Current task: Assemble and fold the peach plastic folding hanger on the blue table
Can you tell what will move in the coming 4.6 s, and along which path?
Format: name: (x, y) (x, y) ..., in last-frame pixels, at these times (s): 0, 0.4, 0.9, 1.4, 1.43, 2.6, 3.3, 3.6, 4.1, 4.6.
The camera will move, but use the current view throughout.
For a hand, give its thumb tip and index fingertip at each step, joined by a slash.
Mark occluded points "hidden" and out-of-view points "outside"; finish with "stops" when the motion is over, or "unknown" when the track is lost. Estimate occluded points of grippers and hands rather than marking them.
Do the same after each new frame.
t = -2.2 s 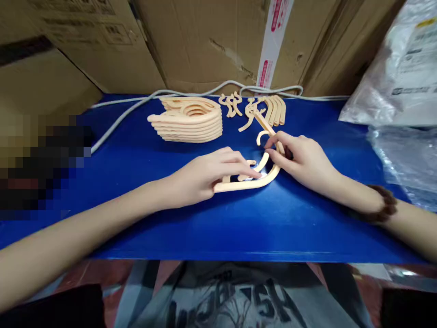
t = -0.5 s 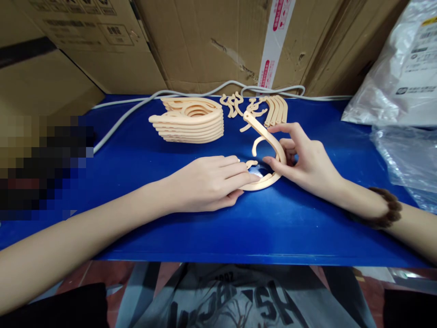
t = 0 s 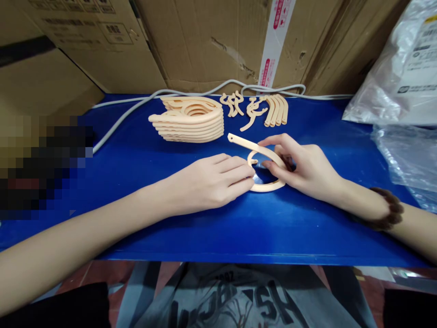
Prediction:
peach plastic folding hanger: (259, 169) (258, 173) (263, 182) (264, 184) (264, 184) (256, 187) (254, 192) (253, 193) (243, 193) (243, 191)
small peach plastic hanger clip: hidden hidden hidden (247, 150) (247, 146) (282, 144) (276, 148) (277, 146) (273, 149) (270, 153)
left hand: (245, 184)/(245, 183) (248, 184)/(248, 182) (250, 197)/(251, 198) (247, 194)/(252, 195) (247, 194)/(252, 195) (238, 197)/(249, 199) (246, 191)/(240, 188) (245, 193)/(251, 178) (229, 179)/(248, 173) (233, 181)/(242, 174)
right hand: (264, 162)/(259, 148) (263, 167)/(257, 156) (259, 172)/(243, 159) (260, 161)/(262, 163) (262, 160)/(263, 161) (274, 137)/(273, 142) (270, 144)/(276, 150) (267, 150)/(272, 149) (268, 154)/(265, 150) (264, 156)/(260, 160)

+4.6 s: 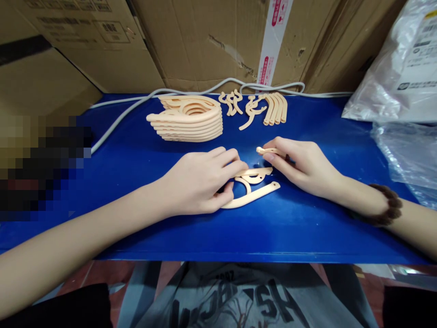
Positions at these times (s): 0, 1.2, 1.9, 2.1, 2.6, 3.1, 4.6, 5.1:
peach plastic folding hanger: (242, 190) (239, 186) (241, 191) (243, 196) (245, 179) (246, 170) stops
small peach plastic hanger clip: (269, 151) (268, 151) (267, 152) (267, 153) (267, 156) (277, 154) (274, 161) (274, 160)
left hand: (232, 180)/(241, 173) (238, 171)/(235, 169) (253, 211)/(249, 197) (255, 213)/(241, 205) (252, 187)/(240, 188) (249, 177)/(238, 181) (247, 179)/(261, 168) (248, 177)/(257, 164)
right hand: (263, 154)/(259, 159) (266, 153)/(261, 162) (266, 155)/(261, 161) (266, 155)/(261, 163) (269, 158)/(261, 166) (266, 160)/(268, 163) (268, 169)/(272, 170) (263, 164)/(274, 173)

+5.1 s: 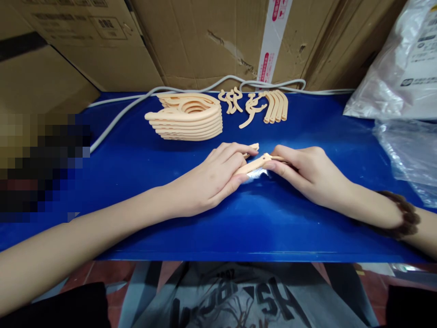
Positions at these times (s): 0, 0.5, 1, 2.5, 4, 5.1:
peach plastic folding hanger: (247, 166) (247, 167) (246, 167) (247, 167) (248, 168) (236, 191)
small peach plastic hanger clip: (274, 159) (274, 161) hidden hidden hidden (295, 212)
left hand: (248, 176)/(258, 163) (247, 179)/(258, 163) (248, 178)/(256, 166) (248, 177)/(258, 168) (246, 178)/(253, 178) (244, 174)/(249, 157)
right hand: (264, 162)/(275, 172) (269, 169)/(275, 168) (267, 169)/(278, 168) (267, 168)/(274, 166) (267, 168)/(279, 169) (281, 249)/(265, 187)

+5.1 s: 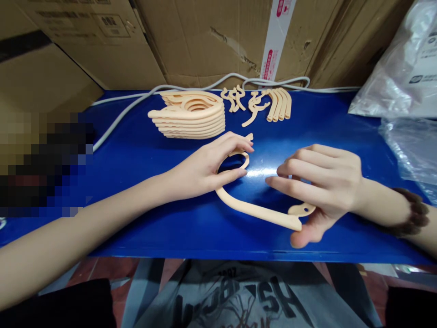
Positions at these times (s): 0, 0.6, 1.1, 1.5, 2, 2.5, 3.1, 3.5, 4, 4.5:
peach plastic folding hanger: (239, 190) (239, 189) (238, 185) (238, 186) (241, 175) (239, 175) (239, 173) (242, 174) (259, 172) (258, 183)
small peach plastic hanger clip: (300, 210) (273, 196) (254, 193) (256, 192) (252, 173) (252, 172) (254, 169) (256, 167) (266, 160) (261, 168)
left hand: (248, 172)/(253, 155) (248, 167)/(253, 158) (245, 162)/(251, 159) (244, 163)/(251, 160) (245, 166)/(251, 162) (224, 162)/(251, 168) (224, 154)/(242, 156) (230, 156)/(246, 160) (234, 171)/(255, 161) (249, 201)/(260, 153)
right hand: (286, 248)/(269, 185) (283, 242)/(266, 184) (283, 219)/(260, 201) (271, 208)/(259, 201) (260, 184)/(257, 171) (262, 179)/(253, 167) (262, 179)/(255, 158) (264, 179)/(258, 156) (271, 160)/(261, 155) (264, 205)/(250, 167)

